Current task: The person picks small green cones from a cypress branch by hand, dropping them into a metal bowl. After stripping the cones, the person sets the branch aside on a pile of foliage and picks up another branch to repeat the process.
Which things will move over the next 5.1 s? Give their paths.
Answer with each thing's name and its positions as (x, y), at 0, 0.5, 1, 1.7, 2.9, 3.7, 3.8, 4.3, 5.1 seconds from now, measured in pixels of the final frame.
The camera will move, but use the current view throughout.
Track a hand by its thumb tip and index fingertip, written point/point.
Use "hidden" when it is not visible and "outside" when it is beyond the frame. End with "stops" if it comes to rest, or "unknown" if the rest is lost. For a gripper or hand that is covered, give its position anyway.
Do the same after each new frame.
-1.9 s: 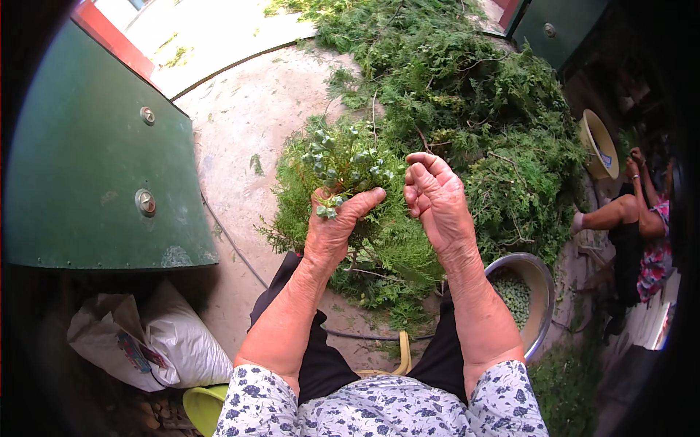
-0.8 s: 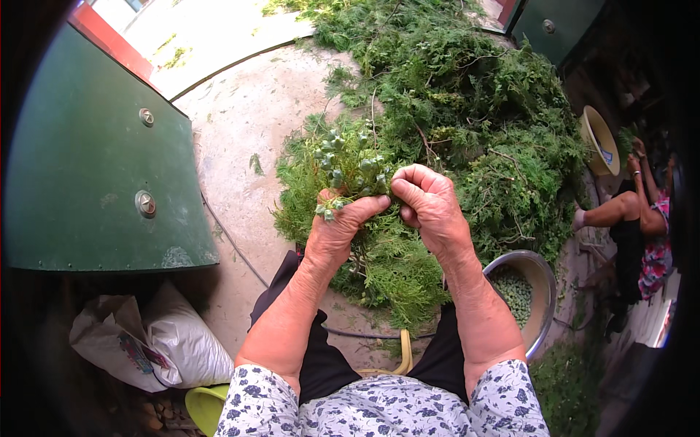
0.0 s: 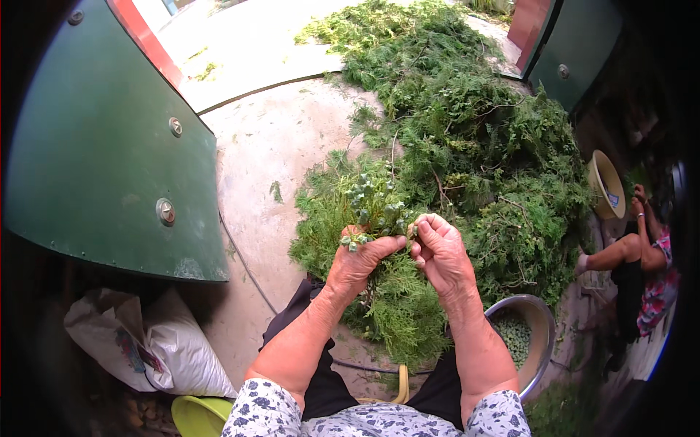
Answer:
cypress branch with green cones: (369, 232) (359, 234) (359, 232) (362, 231) (362, 240) stops
right hand: (423, 221)/(421, 223) (406, 234)/(407, 226) (407, 231)/(402, 227) (436, 212)/(430, 207) (401, 240)/(403, 228) (399, 240)/(398, 234) (401, 237)/(399, 231) (412, 228)/(408, 219) (398, 249)/(401, 234)

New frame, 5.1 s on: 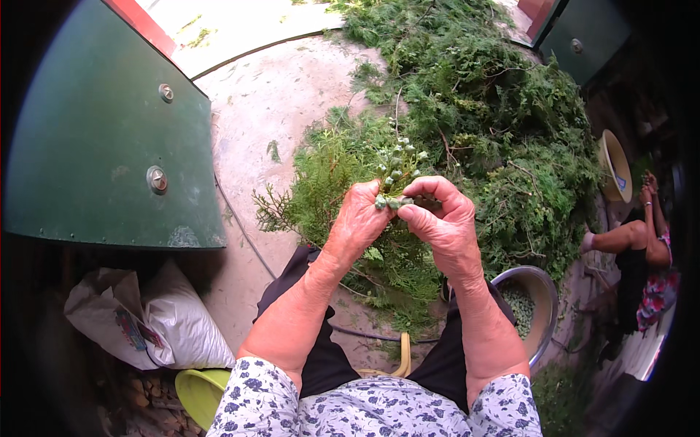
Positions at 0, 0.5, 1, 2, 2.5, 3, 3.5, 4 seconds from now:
cypress branch with green cones: (361, 197) (356, 197) (354, 201) (398, 257) (388, 349) (383, 361) (387, 353) (380, 349)
handful of small green cones: hidden hidden hidden (466, 264) (499, 334) hidden hidden hidden
left hand: (405, 198)/(401, 196) (392, 201)/(383, 194) (398, 207)/(393, 193) (425, 263)/(414, 245) (416, 342)/(411, 342) (400, 349)/(401, 347) (404, 344)/(401, 346) (405, 346)/(398, 339)
right hand: (405, 209)/(408, 192) (394, 221)/(393, 194) (389, 214)/(391, 192) (467, 241)/(461, 238) (513, 315)/(506, 313) (532, 337)/(535, 334) (466, 358)/(472, 350) (412, 338)/(412, 330)

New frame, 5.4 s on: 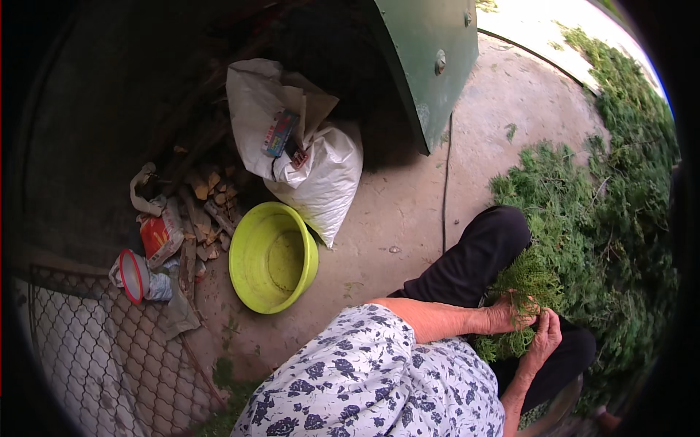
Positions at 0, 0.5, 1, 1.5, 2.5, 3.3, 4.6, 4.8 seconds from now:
right hand: (545, 311)/(542, 308) (569, 316)/(566, 310) (554, 310)/(551, 304) (548, 315)/(556, 303) (558, 316)/(554, 312) (551, 313)/(551, 308) (569, 318)/(565, 315) (555, 318)/(556, 316)

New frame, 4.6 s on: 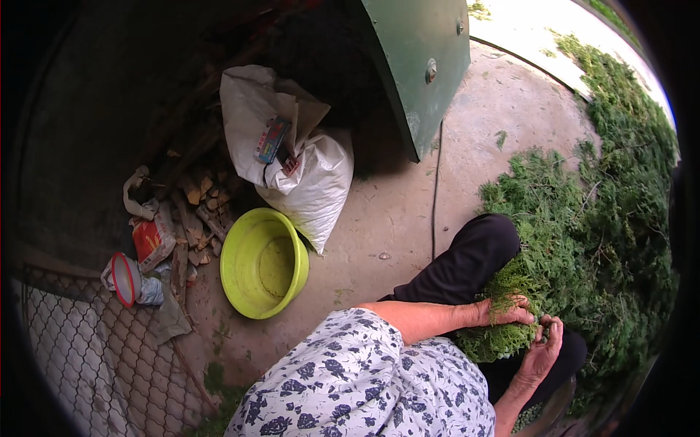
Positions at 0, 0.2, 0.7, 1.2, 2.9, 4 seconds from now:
right hand: (559, 321)/(555, 318) (544, 322)/(545, 320) (532, 319)/(529, 322) (538, 321)/(539, 318) (551, 317)/(550, 310) (537, 320)/(537, 316)

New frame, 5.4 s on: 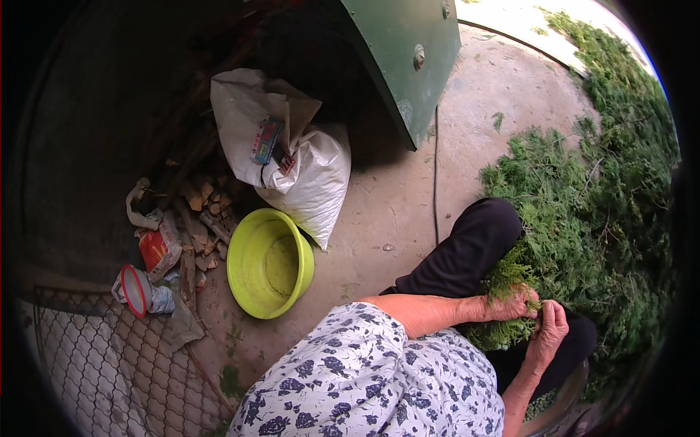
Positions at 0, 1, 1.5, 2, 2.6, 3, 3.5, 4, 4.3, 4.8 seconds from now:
left hand: (529, 317)/(531, 312) (537, 287)/(539, 282) (535, 289)/(533, 288) (538, 312)/(536, 307) (545, 299)/(538, 293) (538, 312)/(536, 301) (531, 313)/(525, 305) (543, 303)/(543, 297) (543, 302)/(538, 295) (533, 312)/(539, 298)
right hand: (550, 303)/(546, 302) (542, 409)/(547, 405) (561, 298)/(569, 285) (548, 299)/(545, 301) (549, 305)/(550, 296) (552, 304)/(554, 300) (547, 303)/(543, 304) (547, 298)/(543, 294) (547, 300)/(542, 298) (550, 303)/(547, 299)

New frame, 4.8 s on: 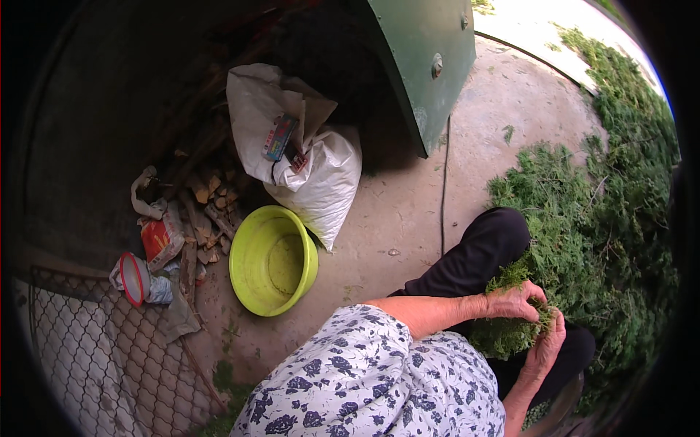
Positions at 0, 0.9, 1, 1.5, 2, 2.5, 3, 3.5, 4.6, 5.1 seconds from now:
left hand: (535, 320)/(541, 307) (534, 310)/(533, 302) (534, 309)/(532, 302) (538, 306)/(532, 301) (536, 307)/(530, 299) (535, 301)/(530, 296) (529, 312)/(527, 304) (536, 310)/(536, 302) (542, 293)/(536, 289) (545, 298)/(541, 295)
right hand: (552, 312)/(549, 308) (550, 310)/(548, 305) (548, 311)/(547, 305) (550, 309)/(548, 303) (540, 311)/(545, 305) (543, 313)/(547, 303) (540, 310)/(544, 303) (545, 310)/(547, 304) (531, 313)/(531, 304) (521, 312)/(522, 305)

